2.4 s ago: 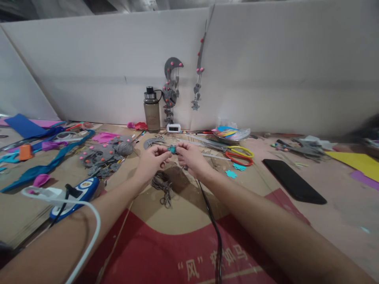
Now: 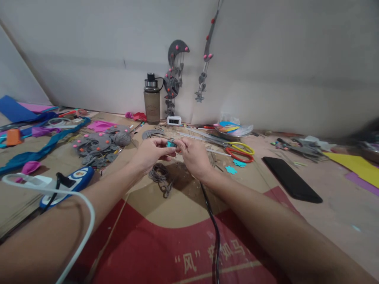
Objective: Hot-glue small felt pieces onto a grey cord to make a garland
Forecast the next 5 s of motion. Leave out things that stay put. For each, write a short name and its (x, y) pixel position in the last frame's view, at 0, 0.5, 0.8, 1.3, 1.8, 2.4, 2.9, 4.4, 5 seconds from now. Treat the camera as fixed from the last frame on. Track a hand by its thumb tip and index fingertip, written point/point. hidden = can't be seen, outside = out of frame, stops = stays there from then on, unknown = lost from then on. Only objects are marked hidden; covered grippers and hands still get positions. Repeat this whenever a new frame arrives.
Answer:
left hand: (180, 149)/(175, 148) (180, 150)/(178, 149) (180, 150)/(178, 151) (177, 152)/(177, 155) (172, 144)/(168, 147) (177, 143)/(175, 145) (177, 145)/(172, 142) (171, 143)/(168, 144) (173, 143)/(170, 141)
right hand: (175, 140)/(177, 152) (175, 140)/(178, 152) (174, 141)/(178, 153) (172, 143)/(179, 154) (173, 142)/(174, 146) (177, 140)/(178, 144) (175, 141)/(174, 143) (176, 143)/(176, 143) (175, 145)/(172, 144)

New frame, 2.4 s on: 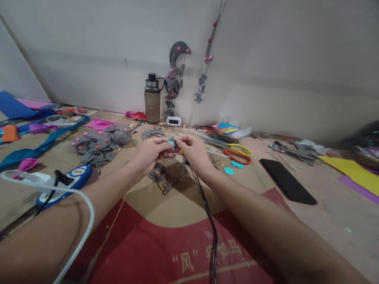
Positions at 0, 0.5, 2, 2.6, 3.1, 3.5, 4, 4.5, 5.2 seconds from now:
small teal felt star: (173, 142) (169, 143) (171, 146) (171, 144) (170, 143) (173, 143) (173, 143) (171, 142) (158, 133)
left hand: (177, 143)/(175, 145) (176, 145)/(171, 142) (171, 143)/(168, 144) (173, 143)/(169, 141) (170, 140)/(168, 142) (174, 144)/(170, 142) (176, 144)/(172, 142) (173, 142)/(170, 141) (158, 135)/(155, 134)
right hand: (177, 140)/(177, 144) (174, 141)/(173, 143) (175, 143)/(176, 143) (174, 145)/(171, 144) (174, 146)/(173, 143) (178, 139)/(177, 146) (176, 140)/(178, 149) (173, 142)/(174, 150) (181, 152)/(191, 156)

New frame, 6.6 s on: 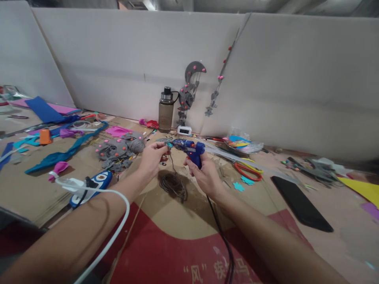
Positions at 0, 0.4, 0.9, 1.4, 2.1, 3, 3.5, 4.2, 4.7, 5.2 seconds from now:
blue hot glue gun: (194, 150) (194, 151) (193, 151) (193, 152) (203, 154) (211, 163) stops
small teal felt star: (169, 145) (170, 145) (170, 145) (169, 146) (172, 146) (179, 147) (181, 151) stops
left hand: (173, 146)/(167, 147) (173, 147)/(166, 147) (173, 147)/(167, 147) (174, 146)/(167, 147) (173, 149)/(169, 149) (182, 150)/(179, 148) (184, 149)/(180, 150) (182, 150)/(180, 152) stops
right hand: (188, 160)/(188, 157) (189, 161)/(188, 156) (189, 161)/(188, 153) (188, 161)/(188, 155) (198, 158)/(203, 164) (183, 147)/(183, 151) (185, 147)/(186, 154) (183, 150)/(182, 151) (185, 151)/(185, 153) (184, 153)/(185, 155)

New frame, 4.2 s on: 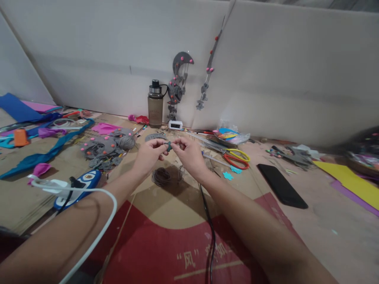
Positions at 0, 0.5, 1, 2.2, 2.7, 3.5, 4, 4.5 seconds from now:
small teal felt star: (169, 146) (172, 146) (171, 148) (168, 147) (158, 138) (145, 85) hidden hidden
left hand: (171, 145)/(169, 146) (173, 146)/(171, 146) (172, 148)/(171, 148) (169, 144)/(167, 144) (158, 136)/(155, 136) (141, 86)/(140, 91) unknown
right hand: (172, 144)/(172, 146) (175, 145)/(175, 147) (174, 147)/(175, 149) (176, 144)/(174, 151) (178, 142)/(179, 136) (163, 162)/(159, 159) (206, 163)/(204, 157) (190, 213)/(187, 216)

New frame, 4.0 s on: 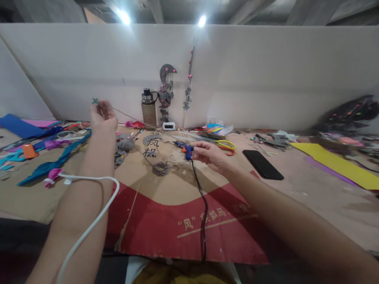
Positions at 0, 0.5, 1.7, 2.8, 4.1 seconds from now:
blue hot glue gun: (187, 150) (187, 150) (186, 138) (177, 143) (179, 141)
right hand: (193, 149)/(192, 146) (183, 187)/(182, 190) (185, 143)/(187, 140) (172, 151)/(172, 147) (175, 149)/(175, 146)

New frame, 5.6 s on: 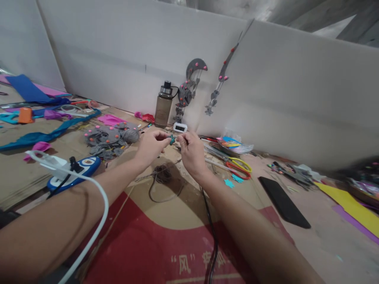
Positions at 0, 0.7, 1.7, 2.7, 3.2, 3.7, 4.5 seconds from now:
left hand: (172, 139)/(170, 139) (176, 143)/(177, 144) (173, 145)/(174, 147) (176, 138)/(175, 138) (178, 140)/(178, 139) (177, 137)/(173, 139) (177, 140)/(176, 144)
right hand: (179, 136)/(177, 142) (180, 134)/(178, 148) (177, 134)/(179, 151) (179, 140)/(174, 138) (179, 140)/(176, 140) (176, 143)/(176, 140) (180, 141)/(179, 144)

